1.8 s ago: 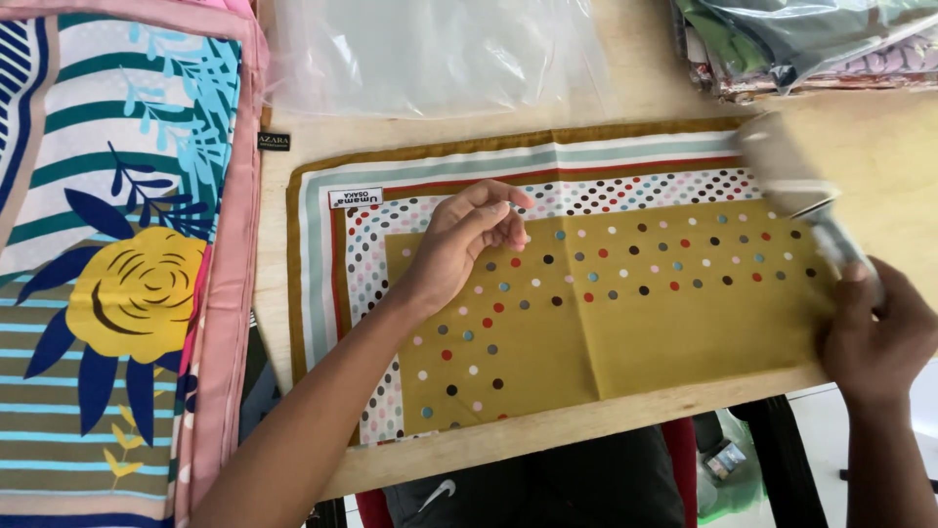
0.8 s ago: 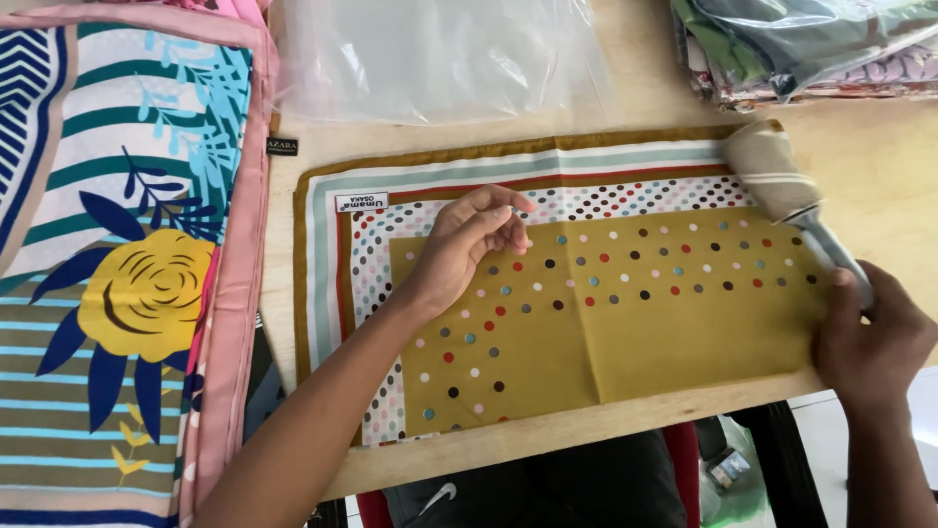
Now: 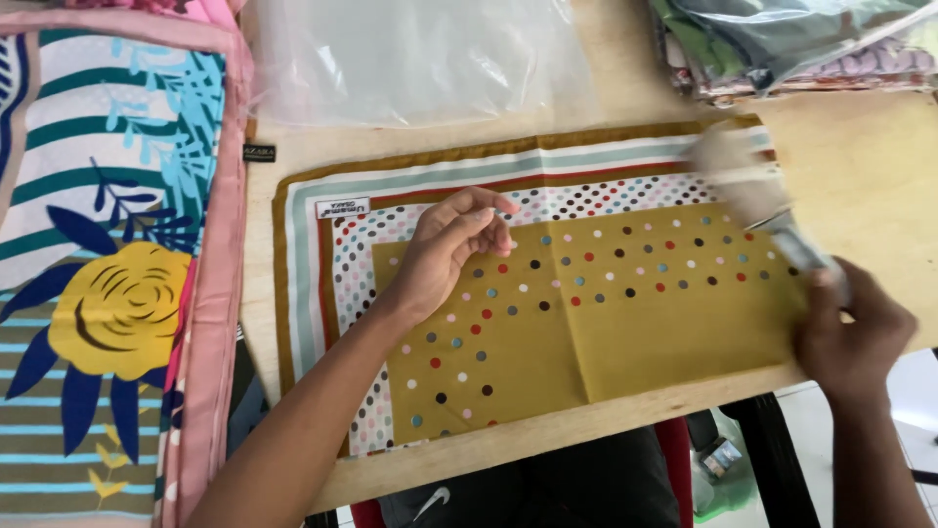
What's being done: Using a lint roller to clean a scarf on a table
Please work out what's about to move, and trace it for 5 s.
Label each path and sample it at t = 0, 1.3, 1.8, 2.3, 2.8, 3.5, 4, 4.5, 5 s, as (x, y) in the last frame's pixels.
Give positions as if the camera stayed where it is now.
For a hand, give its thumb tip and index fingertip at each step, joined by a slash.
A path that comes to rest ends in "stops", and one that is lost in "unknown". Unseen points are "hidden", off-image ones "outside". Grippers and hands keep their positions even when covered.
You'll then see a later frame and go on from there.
lint roller with pale blue handle: (762, 210) (776, 195) (769, 205) (735, 217) (780, 197) (764, 202) (780, 197) (749, 211) (775, 197)

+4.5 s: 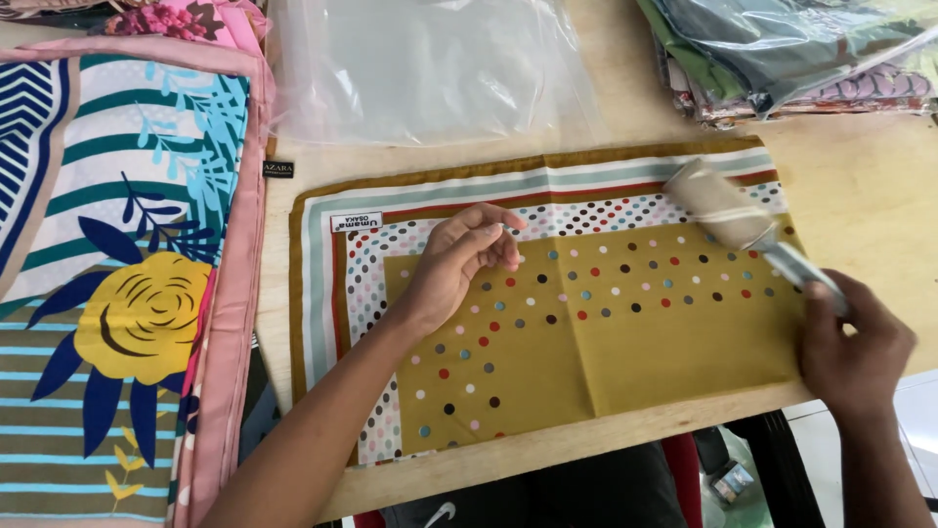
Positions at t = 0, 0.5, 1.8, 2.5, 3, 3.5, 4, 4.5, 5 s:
lint roller with pale blue handle: (750, 230) (776, 217) (792, 220) (798, 223) (742, 245) (784, 224) (772, 230) (755, 229) (751, 232)
right hand: (824, 284)/(826, 274) (837, 279)/(836, 273) (852, 285)/(843, 282) (862, 286)/(844, 301) (823, 293)/(823, 283) (850, 286)/(840, 290) (832, 292)/(839, 288) (817, 281)/(821, 282) (783, 287)/(800, 302)

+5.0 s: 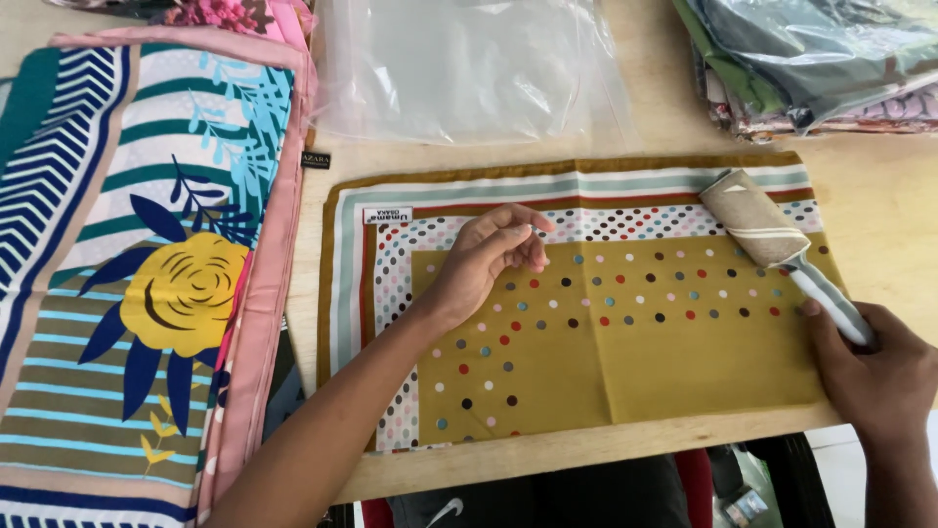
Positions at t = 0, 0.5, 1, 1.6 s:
lint roller with pale blue handle: (781, 249) (796, 247) (806, 198) (655, 251)
left hand: (527, 233)/(549, 231) (559, 270)/(574, 266) (632, 351)/(654, 337) (734, 418)/(730, 406)
right hand: (813, 306)/(829, 324) (842, 309)/(849, 292) (875, 247)/(881, 239) (705, 185)/(722, 224)

